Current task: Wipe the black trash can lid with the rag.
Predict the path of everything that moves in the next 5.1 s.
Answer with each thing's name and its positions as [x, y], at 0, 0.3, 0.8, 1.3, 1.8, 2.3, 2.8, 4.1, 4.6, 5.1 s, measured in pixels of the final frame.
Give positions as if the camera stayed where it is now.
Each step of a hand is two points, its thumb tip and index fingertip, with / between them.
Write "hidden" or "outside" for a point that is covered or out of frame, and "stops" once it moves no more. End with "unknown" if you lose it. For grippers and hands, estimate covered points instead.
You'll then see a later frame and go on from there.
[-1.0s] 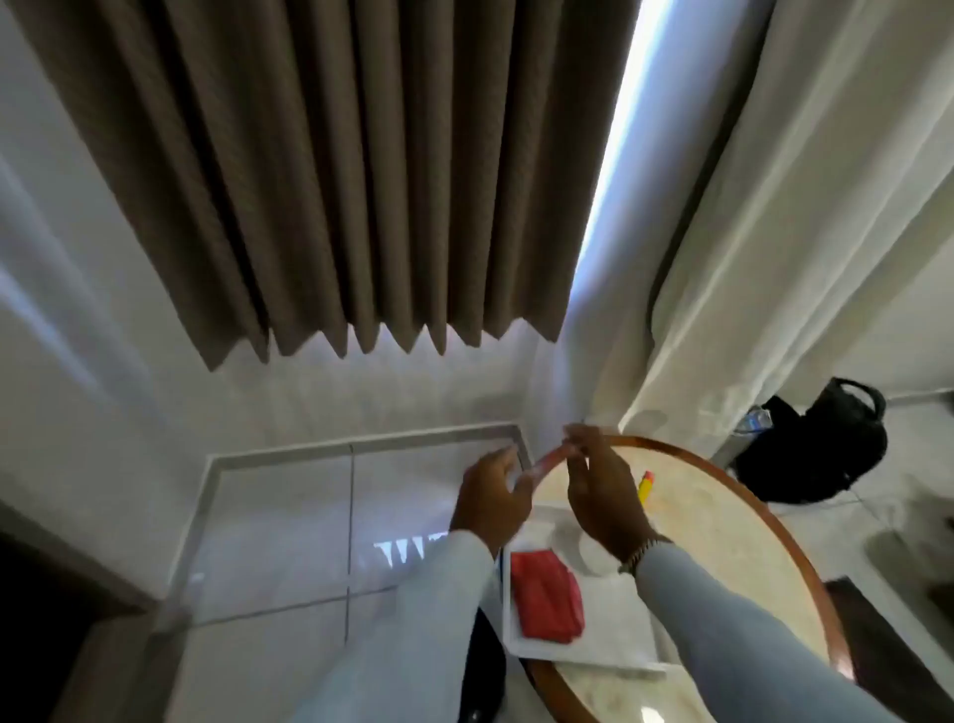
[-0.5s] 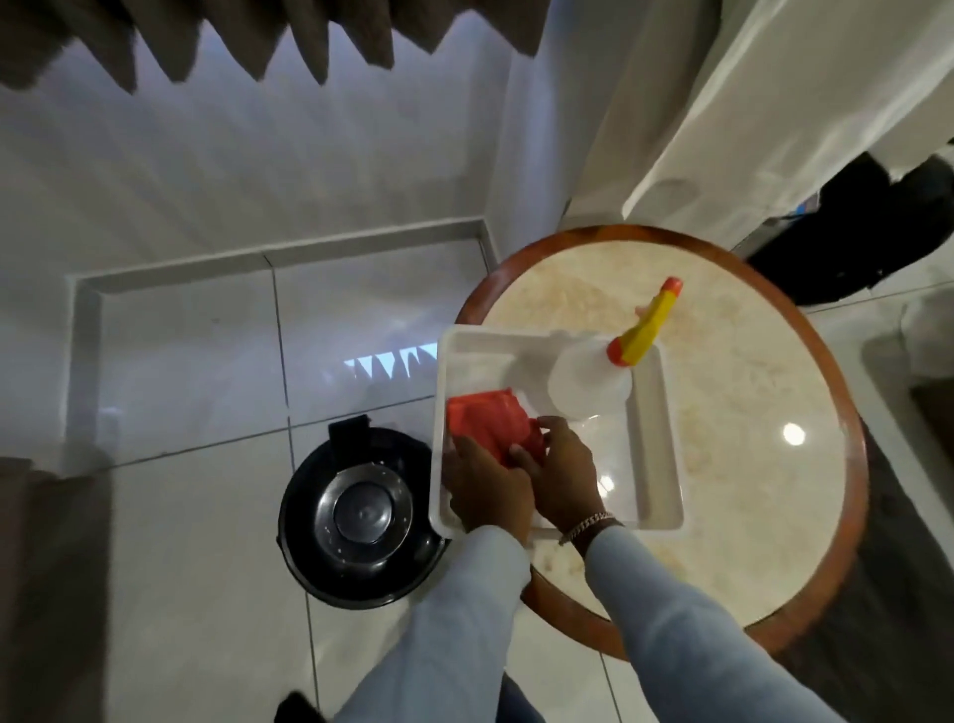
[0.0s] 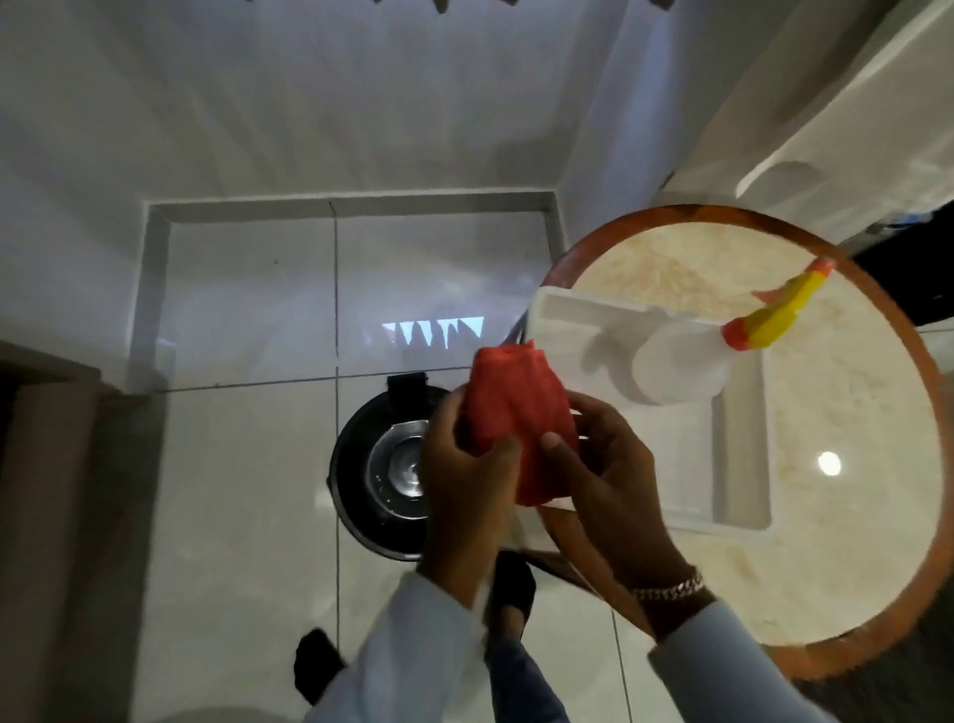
red rag: [519, 420] [401, 458] [424, 448] [436, 461] [434, 441] [428, 422] [418, 412] [403, 478] [423, 487] [380, 502]
left hand: [509, 436]/[484, 378] [384, 471]/[378, 429] [389, 538]/[362, 442] [387, 535]/[367, 438] [387, 534]/[367, 437] [386, 535]/[365, 436] [386, 534]/[365, 437] [387, 533]/[359, 438] [375, 491]/[363, 432] [414, 418]/[428, 389]
right hand: [546, 437]/[558, 399] [409, 476]/[420, 448] [401, 445]/[430, 410] [418, 458]/[437, 425] [420, 433]/[441, 407] [419, 405]/[432, 393] [411, 395]/[422, 386] [386, 483]/[393, 450] [405, 504]/[400, 467] [362, 519]/[355, 491]

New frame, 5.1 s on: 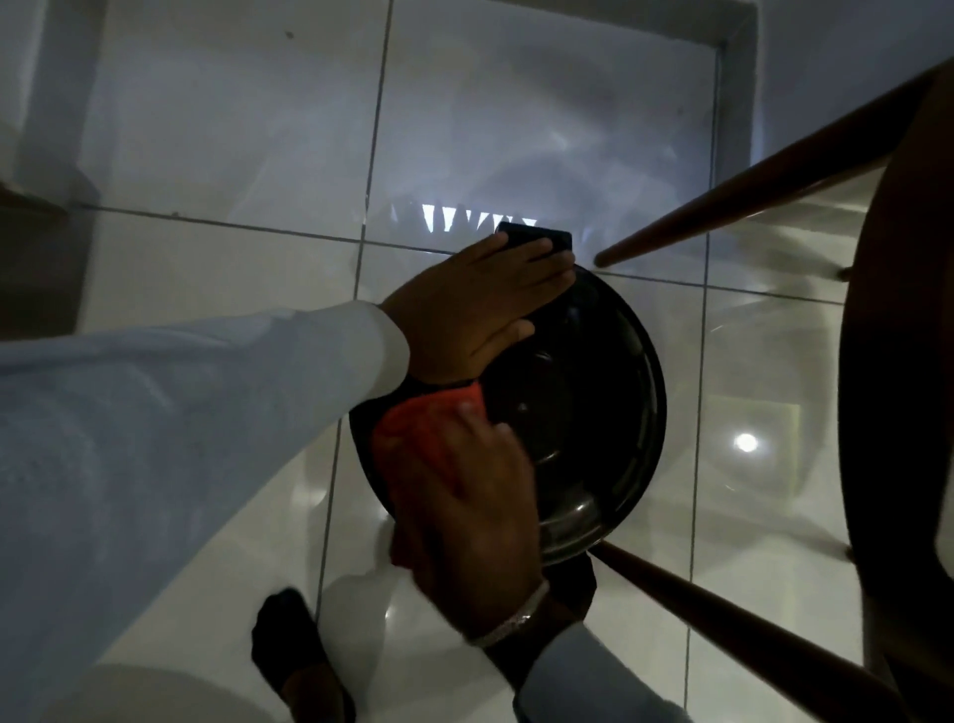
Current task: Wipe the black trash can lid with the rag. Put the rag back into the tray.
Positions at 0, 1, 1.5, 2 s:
red rag: [429, 459] [524, 545] hidden outside
left hand: [529, 320]/[564, 268] [522, 345]/[557, 278] unknown
right hand: [401, 494]/[396, 440] [512, 600]/[492, 535] unknown

